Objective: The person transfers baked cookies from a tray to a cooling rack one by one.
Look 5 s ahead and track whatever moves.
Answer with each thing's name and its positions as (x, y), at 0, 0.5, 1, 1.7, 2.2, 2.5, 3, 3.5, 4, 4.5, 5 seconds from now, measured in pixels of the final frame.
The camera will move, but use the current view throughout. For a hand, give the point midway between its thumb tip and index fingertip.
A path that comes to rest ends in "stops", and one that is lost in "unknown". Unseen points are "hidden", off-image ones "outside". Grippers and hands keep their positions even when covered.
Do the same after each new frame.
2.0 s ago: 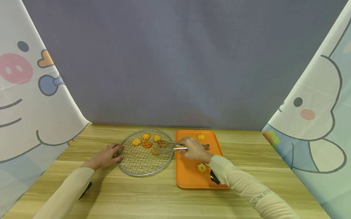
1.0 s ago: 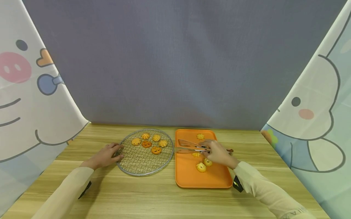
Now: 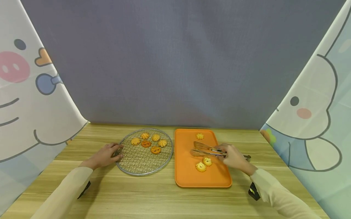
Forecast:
metal tongs: (219, 153) (220, 154) (220, 153) (219, 153) (217, 152) (216, 152) (217, 151) (216, 152) (215, 152) (213, 150) (203, 149)
golden swirl cookie: (196, 153) (196, 153) (196, 150) (195, 150) (195, 150) (194, 149) (194, 149) (194, 149) (193, 149) (191, 147) (180, 148)
right hand: (216, 155) (218, 156) (217, 156) (216, 155) (214, 154) (213, 154) (214, 154) (213, 154) (212, 154) (209, 152) (198, 151)

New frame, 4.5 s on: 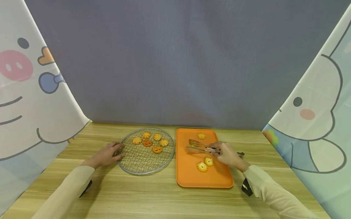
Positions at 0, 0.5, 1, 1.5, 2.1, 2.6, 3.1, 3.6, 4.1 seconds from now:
metal tongs: (214, 150) (204, 149) (189, 149) (174, 150) (162, 146) (155, 144) (153, 145) (153, 145) (157, 144)
golden swirl cookie: (192, 147) (181, 148) (166, 149) (150, 152) (140, 147) (135, 146) (134, 146) (134, 147) (133, 149)
right hand: (211, 152) (200, 151) (185, 151) (168, 153) (156, 148) (151, 146) (149, 146) (149, 146) (151, 145)

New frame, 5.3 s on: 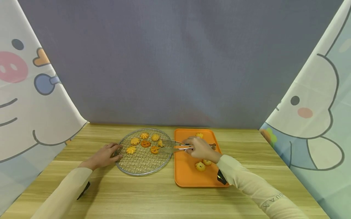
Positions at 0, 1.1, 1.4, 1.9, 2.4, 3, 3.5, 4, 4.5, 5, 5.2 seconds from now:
metal tongs: (188, 147) (217, 154) (222, 156) (227, 159) (227, 160) (226, 160) (224, 159) (224, 159) (222, 158) (214, 155) (209, 153)
pale cookie with dark center: (200, 166) (200, 166) (200, 166) (200, 166) (200, 166) (199, 164) (198, 163) (197, 162) (195, 160) (188, 158) (183, 157)
right hand: (183, 149) (214, 157) (219, 159) (224, 164) (224, 165) (223, 164) (221, 163) (220, 163) (218, 161) (210, 158) (204, 157)

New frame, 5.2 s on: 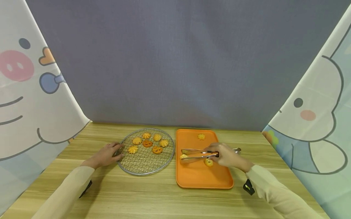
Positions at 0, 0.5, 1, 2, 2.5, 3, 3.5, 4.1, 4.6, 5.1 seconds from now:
metal tongs: (211, 155) (194, 152) (180, 150) (165, 145) (165, 145) (167, 144) (176, 144) (192, 145) (208, 148) (222, 152)
pale cookie with dark center: (184, 158) (169, 157) (156, 155) (143, 151) stops
right hand: (206, 158) (189, 155) (175, 152) (160, 147) (160, 148) (161, 147) (169, 146) (187, 150) (204, 152) (218, 155)

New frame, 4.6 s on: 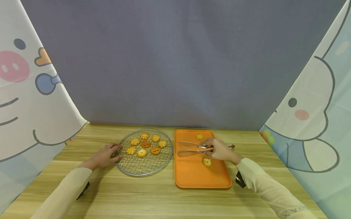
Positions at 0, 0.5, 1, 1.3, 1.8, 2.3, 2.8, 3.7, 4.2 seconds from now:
metal tongs: (206, 148) (220, 152) (230, 155) (234, 156) (235, 159) stops
right hand: (202, 152) (216, 155) (227, 159) (230, 160) stops

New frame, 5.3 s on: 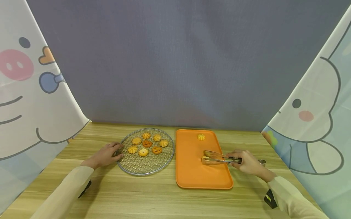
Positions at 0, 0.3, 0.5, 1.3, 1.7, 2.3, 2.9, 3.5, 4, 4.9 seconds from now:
metal tongs: (233, 160) (233, 160) (233, 160) (233, 158) (232, 159) (231, 159) (231, 159) (230, 159) (231, 158) (211, 153)
pale cookie with dark center: (206, 159) (206, 159) (206, 158) (206, 158) (206, 158) (206, 157) (206, 157) (205, 157) (206, 156) (187, 153)
right hand: (230, 163) (229, 163) (229, 163) (229, 161) (228, 163) (228, 162) (228, 161) (227, 162) (227, 161) (206, 155)

